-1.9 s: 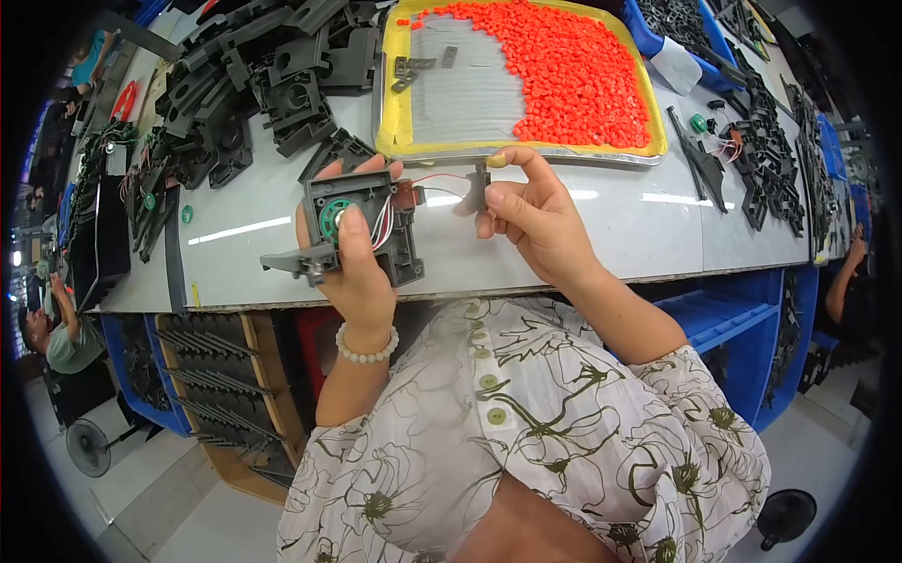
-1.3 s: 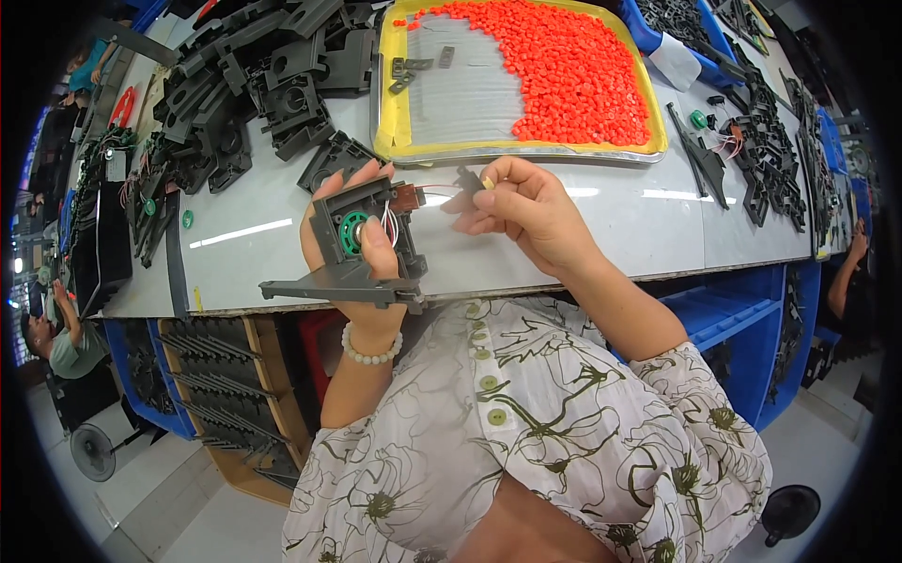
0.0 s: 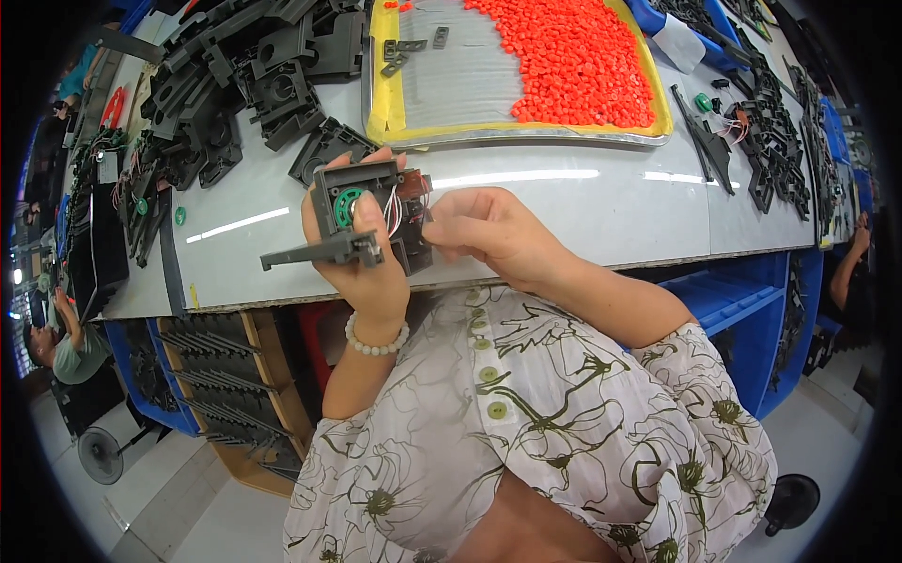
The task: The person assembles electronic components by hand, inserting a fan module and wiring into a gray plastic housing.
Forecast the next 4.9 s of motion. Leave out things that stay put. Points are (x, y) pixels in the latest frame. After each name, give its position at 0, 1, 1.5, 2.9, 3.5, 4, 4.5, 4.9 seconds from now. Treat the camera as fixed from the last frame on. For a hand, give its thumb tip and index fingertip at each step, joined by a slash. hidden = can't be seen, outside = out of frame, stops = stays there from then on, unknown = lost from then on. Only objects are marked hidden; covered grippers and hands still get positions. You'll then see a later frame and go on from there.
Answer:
gray housing assembly with green module, wires and lever arm: (366, 214) (382, 229) (383, 228) (389, 233) (383, 222) (381, 209) (389, 220) (390, 225)
left hand: (362, 194)/(343, 157) (385, 209)/(360, 166) (379, 209)/(363, 166) (389, 213)/(367, 172) (375, 202)/(365, 169) (374, 192)/(366, 161) (384, 203)/(371, 166) (384, 205)/(369, 168)
right hand: (430, 232)/(434, 238) (443, 257)/(449, 257) (441, 254)/(457, 261) (443, 250)/(454, 260) (436, 244)/(415, 222) (439, 224)/(431, 217) (448, 244)/(442, 248) (446, 243)/(443, 248)

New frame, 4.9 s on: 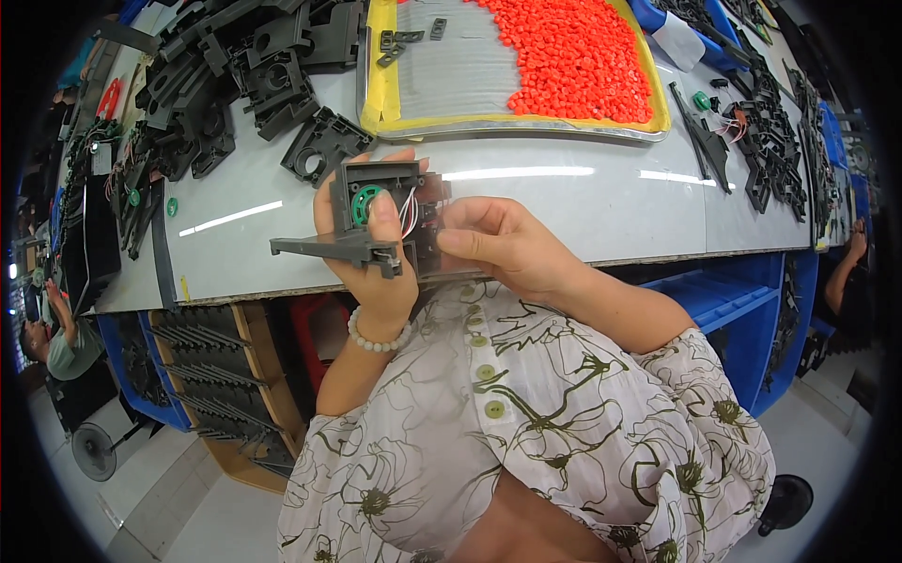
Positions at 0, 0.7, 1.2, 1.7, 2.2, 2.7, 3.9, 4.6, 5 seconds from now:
gray housing assembly with green module, wires and lever arm: (383, 214) (378, 207) (390, 220) (377, 200) (381, 198) (399, 188) (409, 199) stops
gray L-shaped housing cover: hidden hidden hidden hidden hidden hidden (750, 141) (784, 104) (590, 176)
left hand: (378, 193)/(363, 157) (373, 184)/(361, 154) (388, 203)/(370, 158) (363, 179)/(361, 147) (371, 181)/(365, 154) (382, 173)/(385, 144) (397, 177)/(404, 151) (397, 178)/(406, 153) (389, 174)/(411, 148)
right hand: (440, 233)/(437, 239) (433, 225)/(428, 214) (443, 213)/(414, 214) (480, 205)/(420, 181) (453, 208)/(411, 188) (462, 210)/(435, 196) (733, 142)/(748, 127) (786, 124)/(786, 115) (629, 211)/(619, 191)

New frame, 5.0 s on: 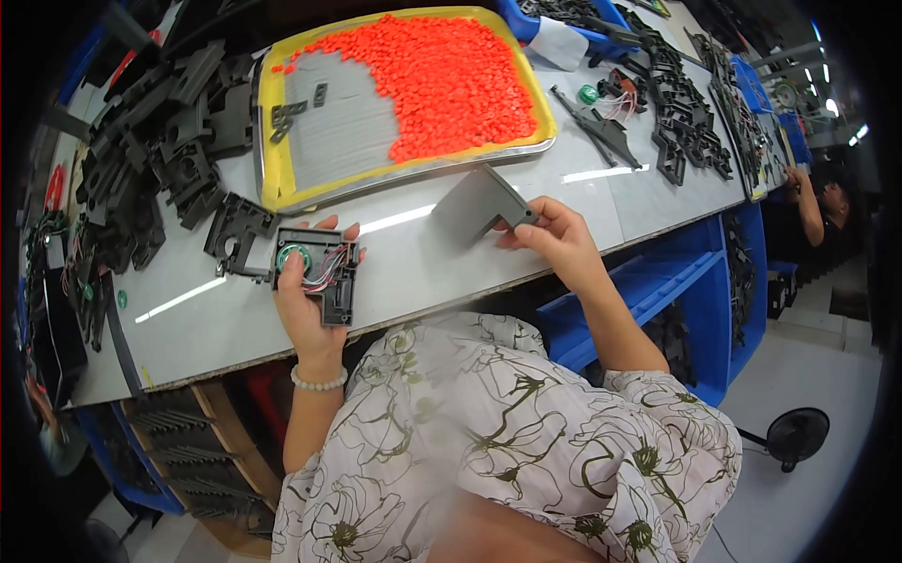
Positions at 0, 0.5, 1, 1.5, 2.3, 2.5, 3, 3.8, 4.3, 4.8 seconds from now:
gray housing assembly with green module, wires and lever arm: (316, 267) (318, 275) (322, 277) (322, 278) (324, 281) (324, 279) (318, 272) (302, 275) stops
gray L-shaped housing cover: (479, 205) (475, 204) (470, 199) (427, 278) (417, 323) (418, 325) (439, 290) (352, 271) (348, 277) (346, 278)
left hand: (290, 251)/(308, 221) (293, 259)/(309, 225) (295, 267)/(309, 224) (317, 268)/(309, 227) (335, 265)/(318, 231) (334, 262)/(317, 231) (314, 261)/(308, 223) (257, 322)/(311, 225) (260, 331)/(327, 218) (282, 344)/(329, 222)
right hand: (524, 228)/(513, 211) (508, 244)/(531, 220) (481, 224)/(466, 186) (450, 305)/(408, 244) (446, 336)/(404, 293) (446, 335)/(405, 293) (479, 324)/(412, 264) (360, 299)/(324, 226) (360, 302)/(320, 238) (364, 306)/(323, 244)

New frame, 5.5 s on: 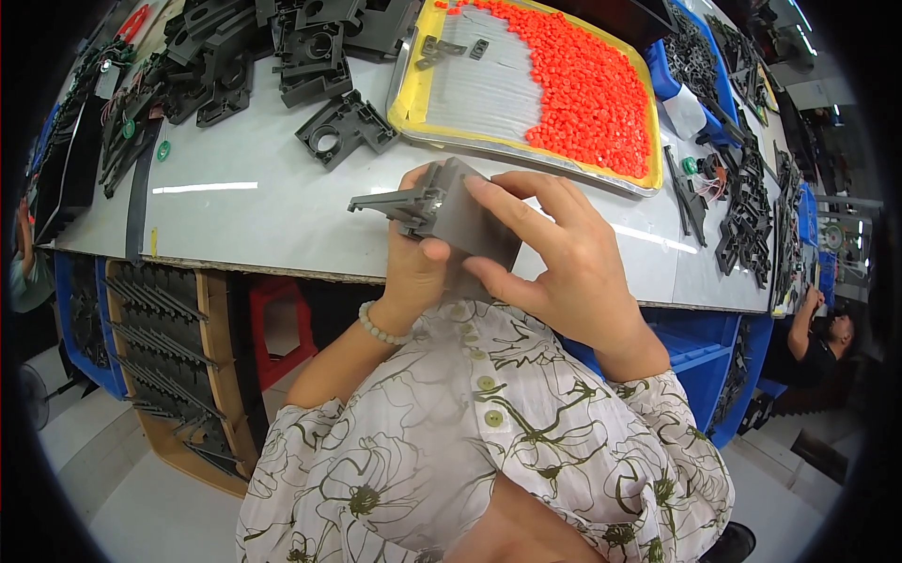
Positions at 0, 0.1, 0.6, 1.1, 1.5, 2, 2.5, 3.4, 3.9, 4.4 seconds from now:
gray housing assembly with green module, wires and lever arm: (423, 201) (422, 202) (421, 203) (419, 203) (415, 210) (411, 207) (403, 204) (375, 216) (274, 308) (187, 477)
gray L-shaped housing cover: (472, 221) (473, 222) (474, 220) (469, 216) (440, 212) (427, 212) (418, 207) (407, 215) (295, 295) (187, 470)
left hand: (428, 255)/(448, 166) (429, 257)/(446, 167) (427, 262)/(444, 164) (442, 259)/(453, 169) (367, 229)/(428, 159) (342, 223)/(421, 161) (366, 206)/(415, 150) (372, 234)/(397, 167) (279, 332)/(284, 293) (189, 475)/(175, 474)
right hand: (490, 263)/(482, 185) (493, 260)/(482, 188) (499, 257)/(482, 189) (483, 258)/(471, 200) (468, 295)/(507, 160) (446, 291)/(484, 171) (440, 287)/(478, 168) (416, 273)/(438, 184) (333, 348)/(306, 234) (364, 277)/(340, 207)

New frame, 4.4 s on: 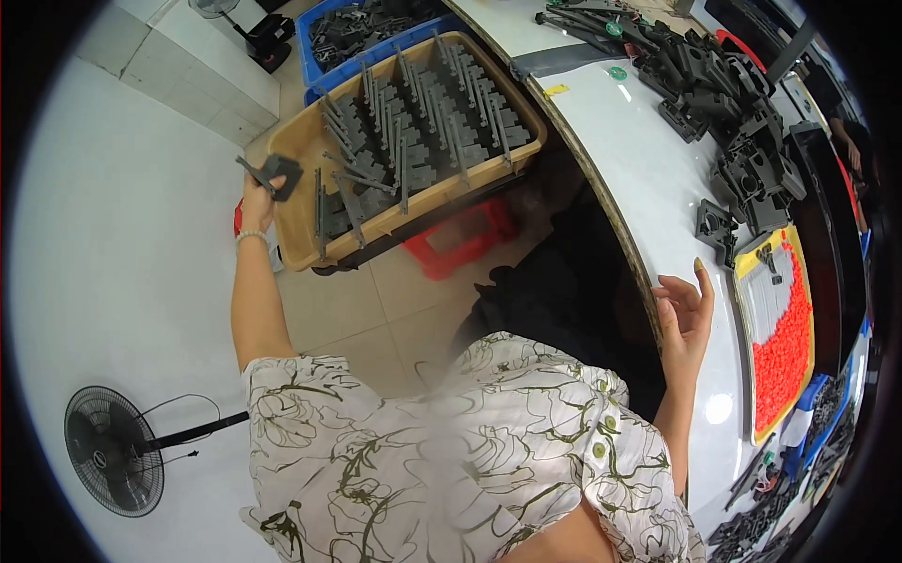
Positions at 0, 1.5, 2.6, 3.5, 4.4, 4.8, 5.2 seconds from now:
gray housing shell with round hole: (716, 231) (716, 231) (709, 296) (704, 342) (722, 322) (720, 336) (732, 343)
gray tapered lever arm with wires and green module: (753, 478) (753, 478) (744, 475) hidden (813, 463) (788, 385) (781, 402)
left hand: (281, 179)/(271, 162) (683, 244)/(711, 220) (720, 241)/(724, 284) (671, 360)/(685, 328) (730, 267)/(728, 310) (730, 263)/(739, 334) (729, 353)/(745, 342)
right hand: (662, 301)/(697, 262) (701, 385)/(715, 373) (731, 490)/(745, 489) unknown

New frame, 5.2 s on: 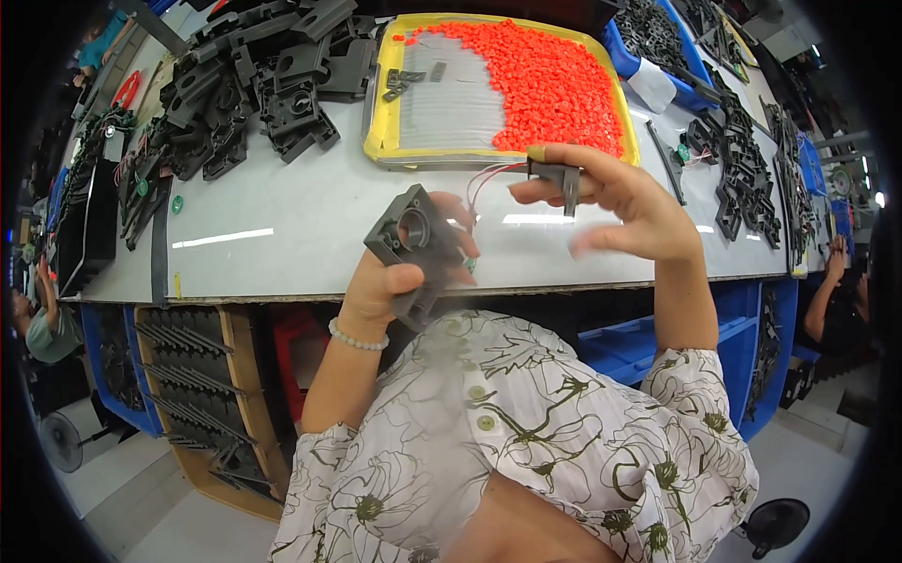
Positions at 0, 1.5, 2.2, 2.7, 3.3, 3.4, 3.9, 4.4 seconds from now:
gray housing shell with round hole: (417, 251) (474, 263) (340, 268) (362, 241) (358, 231) (364, 231) (362, 232) (369, 235)
gray tapered lever arm with wires and green module: (557, 179) (511, 231) (255, 238) (298, 210) (297, 201) (295, 211) (283, 216) (300, 198)
small gray rectangular plate: (437, 72) (437, 72) (432, 77) (445, 105) stops
left hand: (421, 272)/(452, 192) (505, 295)/(491, 258) (319, 309)/(346, 185) (357, 255)/(349, 181) (366, 242)/(359, 181) (378, 241)/(367, 185) (382, 231)/(377, 192) (377, 242)/(362, 180)
right hand: (572, 220)/(543, 149) (490, 247)/(489, 219) (449, 74)/(431, 69) (497, 109)/(492, 100) (497, 136)/(497, 135) (501, 137)/(502, 135) (498, 102)/(492, 97) (461, 108)/(461, 98)

